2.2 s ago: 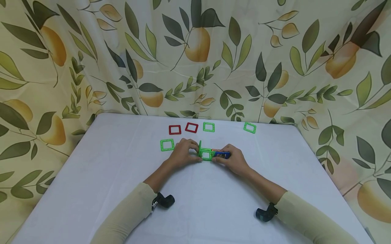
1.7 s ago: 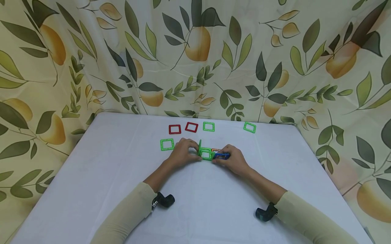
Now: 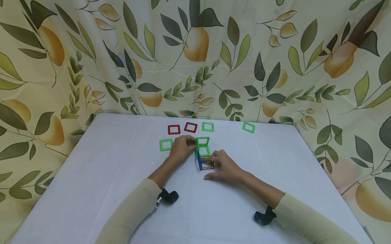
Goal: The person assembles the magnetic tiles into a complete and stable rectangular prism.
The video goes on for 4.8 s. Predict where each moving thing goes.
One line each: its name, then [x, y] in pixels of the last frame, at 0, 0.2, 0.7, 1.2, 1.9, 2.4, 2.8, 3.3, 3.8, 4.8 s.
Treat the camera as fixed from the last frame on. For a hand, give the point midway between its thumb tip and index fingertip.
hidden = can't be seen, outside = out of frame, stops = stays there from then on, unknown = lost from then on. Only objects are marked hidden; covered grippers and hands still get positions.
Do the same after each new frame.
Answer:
right hand: [209, 169] [208, 170] [221, 152] [237, 138] [259, 127] [263, 127] [263, 126] [263, 126] [261, 127] [261, 130]

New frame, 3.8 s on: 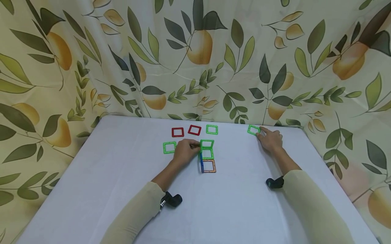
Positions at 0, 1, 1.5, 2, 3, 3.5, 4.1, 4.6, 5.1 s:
green square magnetic tile: [254, 130] [255, 131] [251, 132] [245, 136] [229, 144] [226, 146] [221, 150] [218, 150] [214, 150]
right hand: [267, 130] [266, 133] [261, 135] [254, 139] [238, 149] [234, 153] [229, 157] [225, 158] [221, 158]

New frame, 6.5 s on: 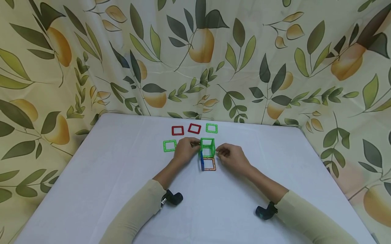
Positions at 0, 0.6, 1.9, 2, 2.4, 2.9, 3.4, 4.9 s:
right hand: [225, 154] [227, 145] [227, 128] [226, 128] [226, 126] [225, 126] [224, 127] [226, 130]

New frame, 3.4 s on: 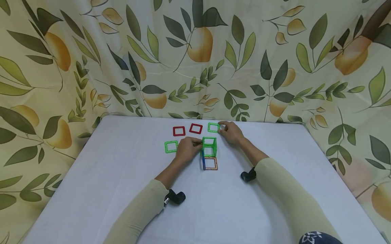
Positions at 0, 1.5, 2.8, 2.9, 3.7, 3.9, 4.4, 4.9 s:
green square magnetic tile: [214, 127] [215, 129] [220, 133] [221, 134] [222, 143] [222, 146] [223, 152] [221, 157]
right hand: [226, 126] [228, 129] [228, 137] [228, 138] [229, 149] [229, 152] [230, 158] [228, 164]

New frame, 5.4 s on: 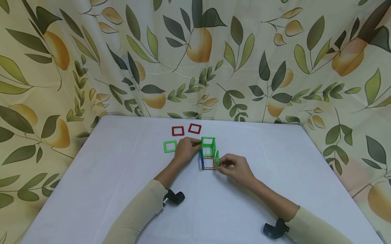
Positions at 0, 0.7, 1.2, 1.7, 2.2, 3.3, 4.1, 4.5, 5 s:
green square magnetic tile: [214, 147] [214, 147] [214, 147] [214, 147] [214, 147] [218, 148] [220, 150] [223, 153] [223, 156]
green square magnetic tile: [218, 159] [216, 158] [216, 158] [216, 158] [216, 159] [216, 160] [216, 163] [215, 165] [213, 166]
left hand: [208, 143] [208, 143] [208, 143] [208, 143] [208, 143] [206, 138] [188, 141] [183, 145] [182, 144]
right hand: [224, 166] [222, 167] [223, 167] [223, 167] [229, 164] [230, 146] [232, 147] [232, 152] [234, 153]

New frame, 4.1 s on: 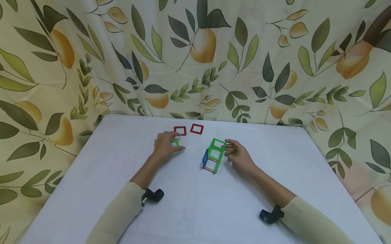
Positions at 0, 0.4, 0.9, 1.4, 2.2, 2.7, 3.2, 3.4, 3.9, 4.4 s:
green square magnetic tile: [222, 151] [225, 154] [225, 157] [226, 157] [226, 163] [223, 163] [219, 160] stops
green square magnetic tile: [218, 163] [217, 166] [215, 166] [215, 167] [213, 170] [208, 165] [205, 159] stops
green square magnetic tile: [173, 144] [173, 146] [174, 146] [174, 145] [174, 143] [177, 144] [180, 144] [181, 145] [187, 147] [191, 149]
left hand: [190, 141] [185, 145] [184, 144] [185, 144] [184, 142] [185, 141] [189, 141] [190, 143] [195, 144] [199, 146]
right hand: [234, 148] [234, 153] [236, 154] [233, 151] [236, 155] [235, 157] [233, 156] stops

